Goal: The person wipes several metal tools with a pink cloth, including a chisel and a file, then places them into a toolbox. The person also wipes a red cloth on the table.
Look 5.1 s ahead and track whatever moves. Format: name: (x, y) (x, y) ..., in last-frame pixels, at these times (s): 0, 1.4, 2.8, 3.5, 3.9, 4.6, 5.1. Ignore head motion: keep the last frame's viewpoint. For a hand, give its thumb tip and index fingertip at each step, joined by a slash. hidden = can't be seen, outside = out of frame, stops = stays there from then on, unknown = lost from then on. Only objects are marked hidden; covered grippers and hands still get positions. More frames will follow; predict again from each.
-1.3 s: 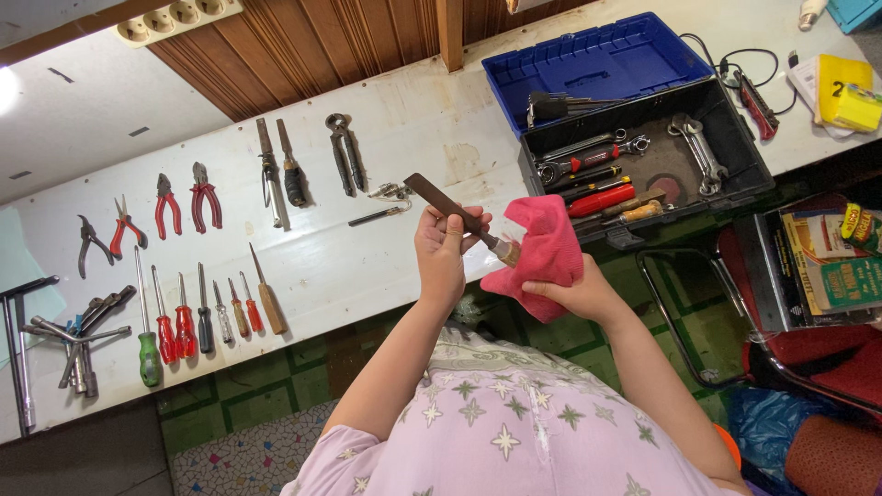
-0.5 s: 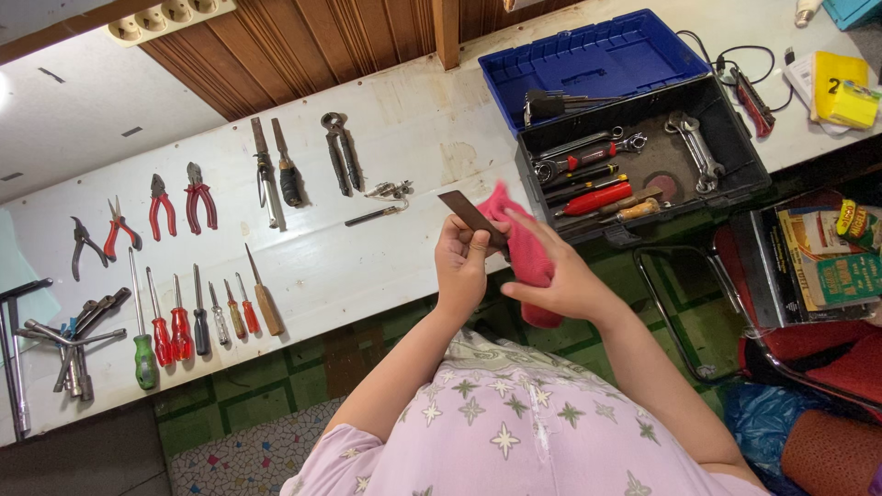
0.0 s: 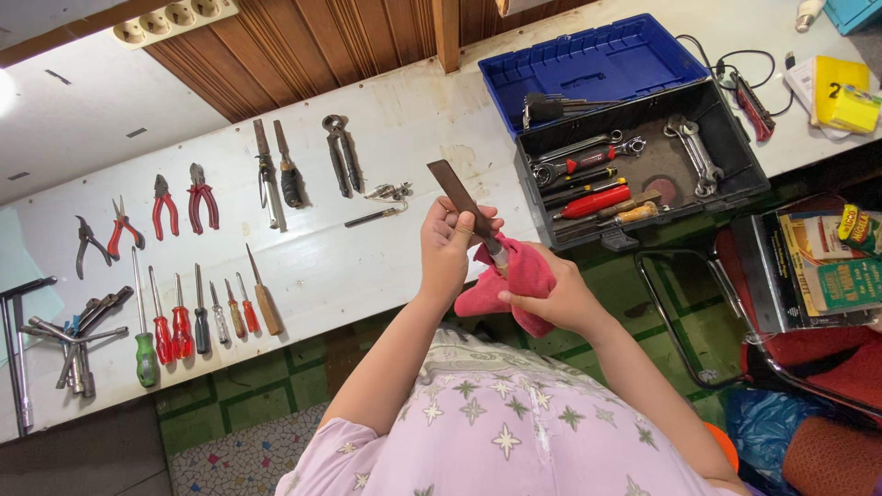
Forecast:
wooden-handled chisel: (481, 227) (478, 230) (515, 270) (488, 270) (493, 262) (480, 255) (498, 257)
pink cloth: (515, 282) (547, 277) (632, 199) (527, 261) (546, 245) (585, 231) (526, 250)
left hand: (469, 209)/(471, 209) (487, 230)/(487, 224) (506, 281)/(506, 274) (491, 282)/(486, 273) (479, 274)/(478, 265) (468, 269)/(466, 258) (500, 264)/(496, 246)
right hand: (503, 302)/(510, 250) (544, 261)/(545, 245) (618, 212)/(637, 178) (542, 276)/(526, 247) (550, 275)/(545, 223) (584, 241)/(588, 207) (528, 240)/(530, 225)

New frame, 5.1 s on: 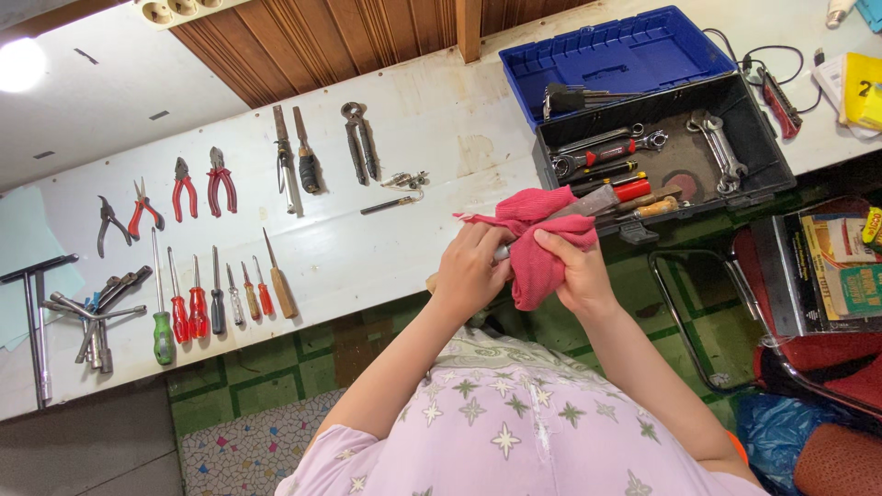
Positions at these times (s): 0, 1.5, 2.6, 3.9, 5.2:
wooden-handled chisel: (510, 249) (525, 236) (521, 240) (510, 240) (498, 221)
pink cloth: (539, 244) (625, 178) (540, 265) (536, 261) (554, 258)
left hand: (511, 256)/(509, 238) (503, 253)/(493, 251) (531, 251)/(518, 238) (500, 233)/(485, 234) (509, 237)/(514, 227)
right hand: (541, 233)/(543, 218) (647, 172)/(654, 150) (523, 282)/(516, 245) (527, 270)/(528, 240) (550, 262)/(550, 247)

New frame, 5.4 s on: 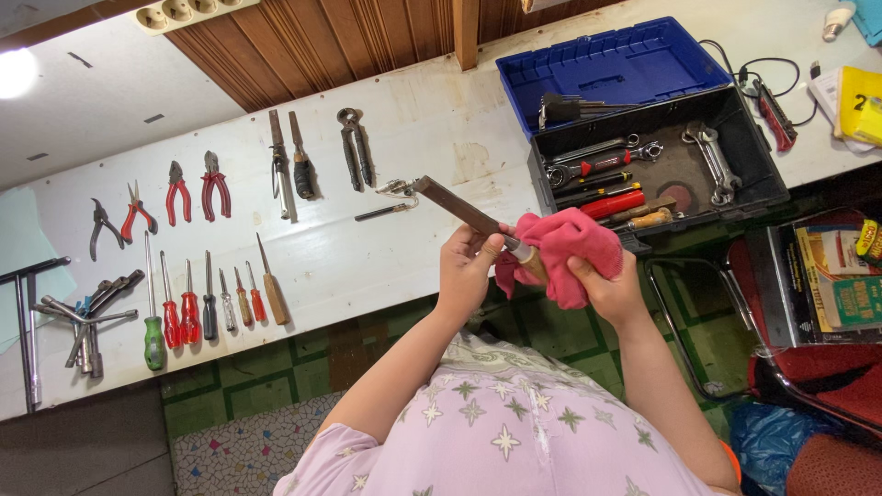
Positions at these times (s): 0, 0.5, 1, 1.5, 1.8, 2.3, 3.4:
wooden-handled chisel: (498, 233) (498, 237) (477, 223) (478, 224) (493, 222) (493, 239) (467, 230)
pink cloth: (565, 254) (563, 250) (563, 257) (580, 256) (531, 281) (584, 222) (487, 206)
left hand: (499, 236)/(502, 230) (496, 235)/(497, 230) (468, 218)/(470, 211) (466, 217)/(471, 213) (502, 237)/(505, 232) (492, 232)/(497, 224) (472, 231)/(468, 227)
right hand: (566, 256)/(567, 236) (562, 251)/(568, 241) (561, 281)/(582, 235) (611, 228)/(585, 226) (516, 287)/(525, 243) (653, 214)/(605, 196) (547, 199)/(520, 196)

